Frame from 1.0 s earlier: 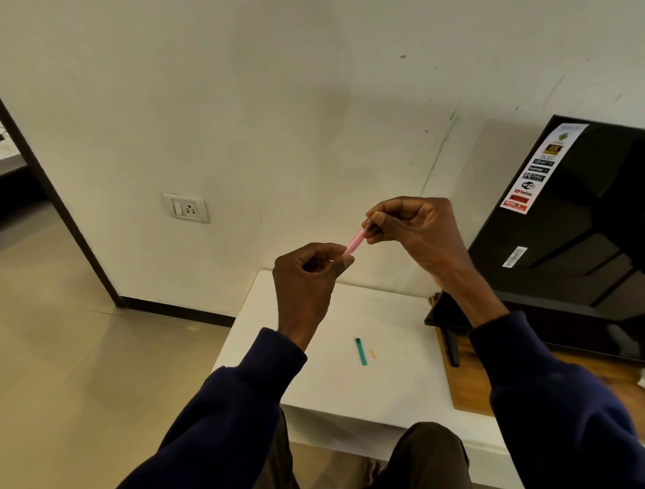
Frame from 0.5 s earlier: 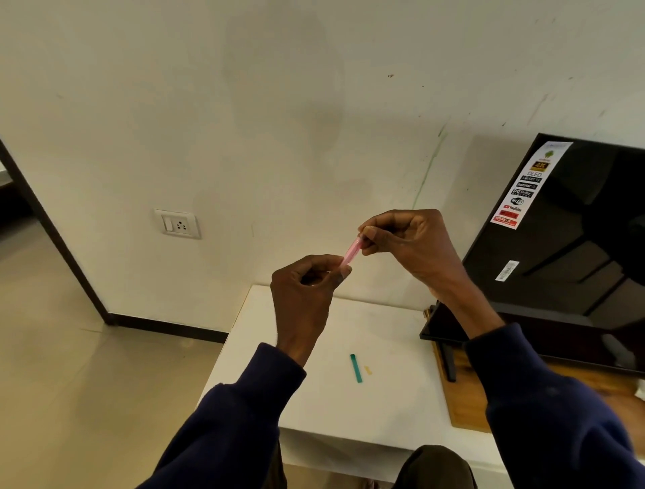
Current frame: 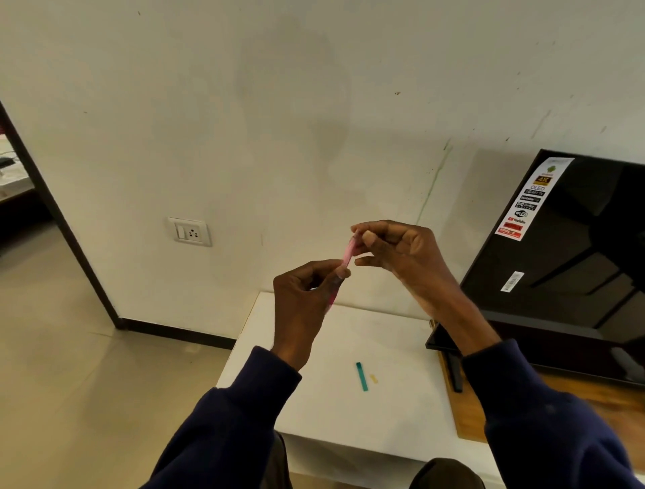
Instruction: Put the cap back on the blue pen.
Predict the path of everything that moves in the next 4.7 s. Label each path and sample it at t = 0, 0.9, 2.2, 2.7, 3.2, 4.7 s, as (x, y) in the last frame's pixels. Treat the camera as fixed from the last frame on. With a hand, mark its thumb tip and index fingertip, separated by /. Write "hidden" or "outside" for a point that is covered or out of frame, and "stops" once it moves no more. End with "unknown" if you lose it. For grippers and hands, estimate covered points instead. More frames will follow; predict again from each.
pink pen: (341, 272) (386, 266) (425, 263) (433, 260) (433, 260) (426, 257)
left hand: (341, 271)/(344, 264) (341, 288)/(359, 303) (367, 294)/(396, 314) (367, 290)/(399, 311) stops
right hand: (365, 236)/(354, 233) (405, 227)/(398, 256) (442, 218)/(442, 256) (453, 214)/(452, 252) (450, 211)/(454, 251) (452, 205)/(448, 248)

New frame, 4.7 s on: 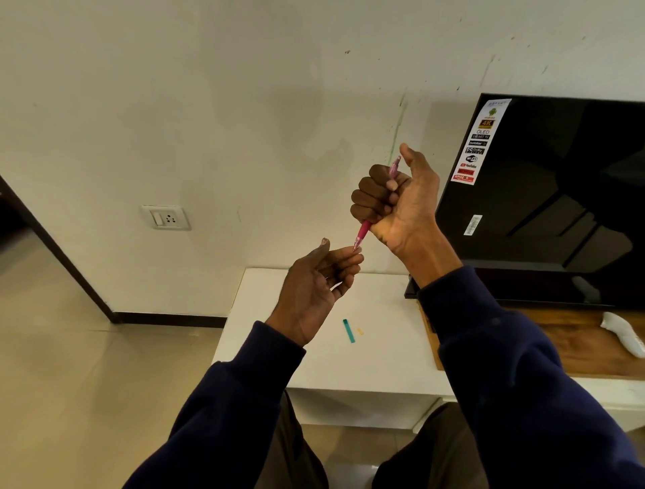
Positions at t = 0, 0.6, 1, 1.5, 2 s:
pink pen: (377, 203) (346, 205) (338, 219) (334, 288) (327, 327)
left hand: (329, 243)/(357, 254) (335, 260)/(343, 254) (321, 263)/(330, 259) (303, 305)/(304, 301) (312, 328)/(311, 325)
right hand: (396, 153)/(392, 191) (351, 187)/(325, 186) (335, 207)/(332, 203) (332, 283)/(334, 278) (324, 320)/(328, 320)

